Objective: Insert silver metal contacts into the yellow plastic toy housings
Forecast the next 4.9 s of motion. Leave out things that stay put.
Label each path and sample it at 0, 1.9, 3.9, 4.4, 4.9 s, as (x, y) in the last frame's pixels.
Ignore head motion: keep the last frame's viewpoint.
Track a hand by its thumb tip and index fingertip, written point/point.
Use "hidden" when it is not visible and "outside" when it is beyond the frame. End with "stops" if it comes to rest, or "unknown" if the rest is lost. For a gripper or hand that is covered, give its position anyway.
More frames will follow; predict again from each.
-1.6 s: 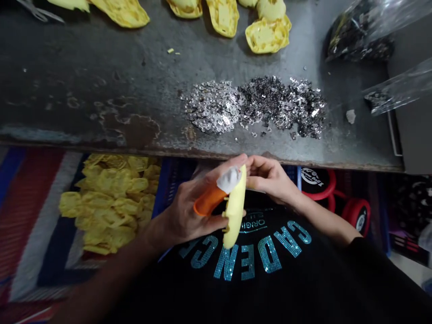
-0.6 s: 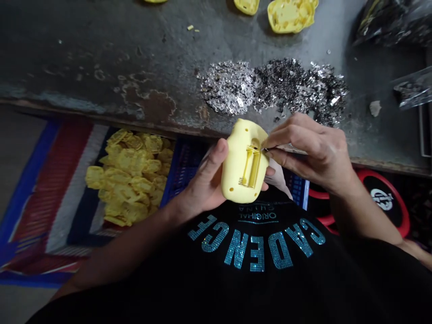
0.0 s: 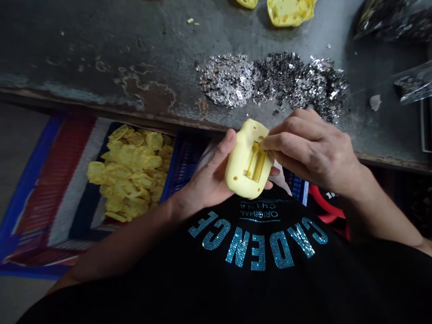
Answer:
right hand: (268, 157)/(261, 152) (258, 158)/(263, 123) (283, 115)/(259, 110) (275, 119)/(256, 117) (264, 138)/(264, 137)

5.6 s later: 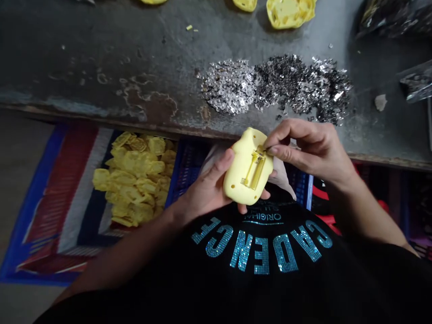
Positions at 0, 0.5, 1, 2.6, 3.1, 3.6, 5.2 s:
yellow plastic toy housing: (248, 167) (252, 171) (255, 174) (260, 177) (262, 176) (280, 182) hidden
yellow plastic toy housing: (290, 12) (290, 12) (290, 12) (290, 12) (290, 12) (290, 12) outside
small silver metal contact: (263, 149) (259, 156) (259, 162) (267, 161) (271, 167) hidden hidden
left hand: (234, 145)/(266, 150) (241, 147)/(269, 154) (247, 152)/(271, 155) (253, 160)/(274, 155) (257, 172)/(265, 144) (275, 225)/(271, 173) unknown
right hand: (266, 152)/(268, 155) (256, 168)/(266, 155) (247, 162)/(255, 152) (282, 171)/(266, 162) (272, 172)/(266, 139) (263, 181)/(292, 133) outside

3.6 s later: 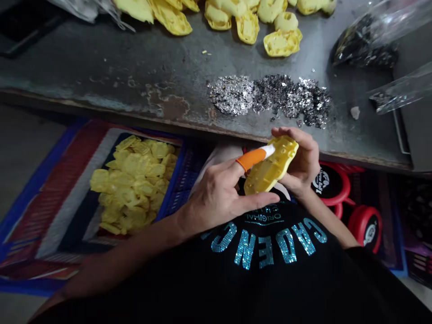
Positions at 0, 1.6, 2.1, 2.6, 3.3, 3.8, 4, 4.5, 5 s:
yellow plastic toy housing: (282, 43) (279, 31) (263, 151) (259, 146) (254, 139) (258, 150) (256, 154) (256, 159) (259, 162)
small silver metal contact: hidden hidden hidden hidden (289, 139) (282, 137) (271, 133) (270, 135) (275, 140)
right hand: (257, 168)/(279, 123) (268, 21)/(280, 9) (275, 173)/(272, 134) (291, 133)/(286, 136) (291, 138)/(289, 140) (285, 138)/(284, 137) (275, 139)/(272, 136) (273, 144)/(269, 139) (281, 149)/(275, 141)

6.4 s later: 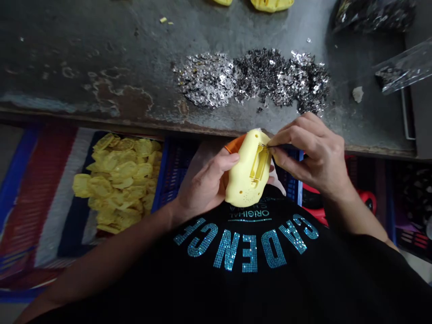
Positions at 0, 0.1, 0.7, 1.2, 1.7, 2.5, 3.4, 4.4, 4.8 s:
yellow plastic toy housing: (248, 168) (249, 169) (253, 169) (252, 168) (256, 172) (219, 148) (227, 144) (238, 159) (240, 159)
small silver metal contact: hidden hidden hidden hidden hidden hidden (276, 114) (244, 144) (248, 144)
left hand: (243, 151)/(262, 134) (244, 152)/(262, 136) (248, 152)/(261, 131) (246, 154)/(258, 132) (256, 174)/(263, 151) (225, 186)/(214, 124) (202, 133)/(234, 125) (219, 140)/(254, 142) (224, 137)/(260, 143)
right hand: (270, 149)/(270, 150) (271, 148)/(273, 151) (273, 149)/(276, 154) (270, 151)/(267, 137) (264, 154)/(265, 142) (241, 147)/(241, 147) (281, 119)/(273, 117) (251, 156)/(243, 153) (260, 154)/(245, 151)

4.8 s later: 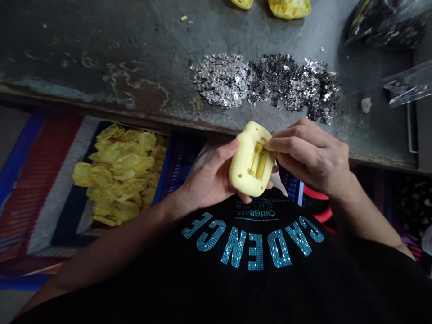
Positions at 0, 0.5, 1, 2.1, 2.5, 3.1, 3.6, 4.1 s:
yellow plastic toy housing: (252, 159) (251, 160) (254, 156) (189, 127) (200, 129) (229, 146) (242, 161) (246, 161)
small silver metal contact: hidden hidden hidden (246, 115) (253, 125) (254, 126) (250, 140) (250, 144)
left hand: (241, 137)/(271, 146) (241, 142)/(270, 145) (248, 155)/(252, 133) (166, 123)/(195, 112) (180, 127)/(207, 116) (208, 135)/(236, 129) (227, 140)/(255, 147) (234, 140)/(259, 146)
right hand: (272, 157)/(259, 153) (270, 160)/(259, 153) (262, 154)/(258, 123) (252, 116)/(245, 115) (256, 124)/(254, 124) (255, 125)/(258, 131) (247, 146)/(251, 142) (245, 145)/(253, 145)

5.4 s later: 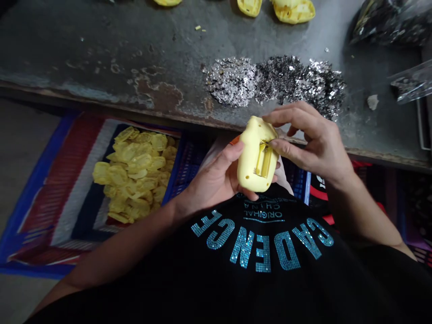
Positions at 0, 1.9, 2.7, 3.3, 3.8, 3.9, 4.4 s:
yellow plastic toy housing: hidden outside outside (260, 127) (270, 145) (277, 122) (255, 137)
right hand: (268, 143)/(259, 128) (277, 35)/(282, 21) (274, 21)/(280, 7) (284, 134)/(268, 116) (283, 150)/(276, 138) (287, 140)/(276, 135) (272, 153)/(276, 141)

